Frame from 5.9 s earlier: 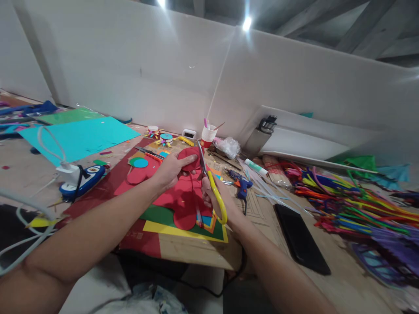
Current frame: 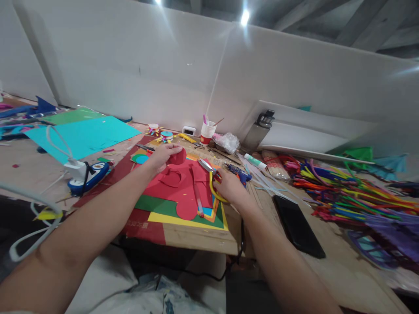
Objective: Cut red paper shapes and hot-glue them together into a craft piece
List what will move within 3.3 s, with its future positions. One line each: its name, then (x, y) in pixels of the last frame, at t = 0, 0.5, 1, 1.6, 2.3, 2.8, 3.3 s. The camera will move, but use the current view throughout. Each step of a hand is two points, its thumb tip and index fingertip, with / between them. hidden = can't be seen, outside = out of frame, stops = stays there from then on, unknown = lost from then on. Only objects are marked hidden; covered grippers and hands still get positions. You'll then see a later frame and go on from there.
yellow-handled scissors: (213, 176) (212, 181) (211, 187) stops
red paper circle: (177, 156) (172, 157) (180, 169) (174, 150) (178, 144) (196, 158) (198, 156)
red paper offcut: (174, 177) (174, 177) (172, 183) (168, 180) (94, 300) hidden hidden
left hand: (185, 148)/(181, 149) (182, 150)/(179, 152) (181, 177)/(190, 172) (177, 144)/(173, 144) (179, 144)/(176, 141) (196, 153)/(197, 154) (194, 158)/(200, 155)
right hand: (215, 181)/(214, 174) (193, 179)/(190, 174) (183, 183)/(178, 184) (180, 183)/(173, 183) (169, 176)/(171, 179) (198, 158)/(201, 160) unknown

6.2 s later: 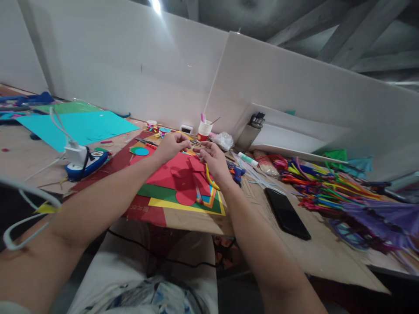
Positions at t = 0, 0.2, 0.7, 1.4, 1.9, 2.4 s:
right hand: (199, 150)/(200, 144) (199, 149)/(201, 144) (191, 155)/(194, 145) (193, 154)/(196, 144) stops

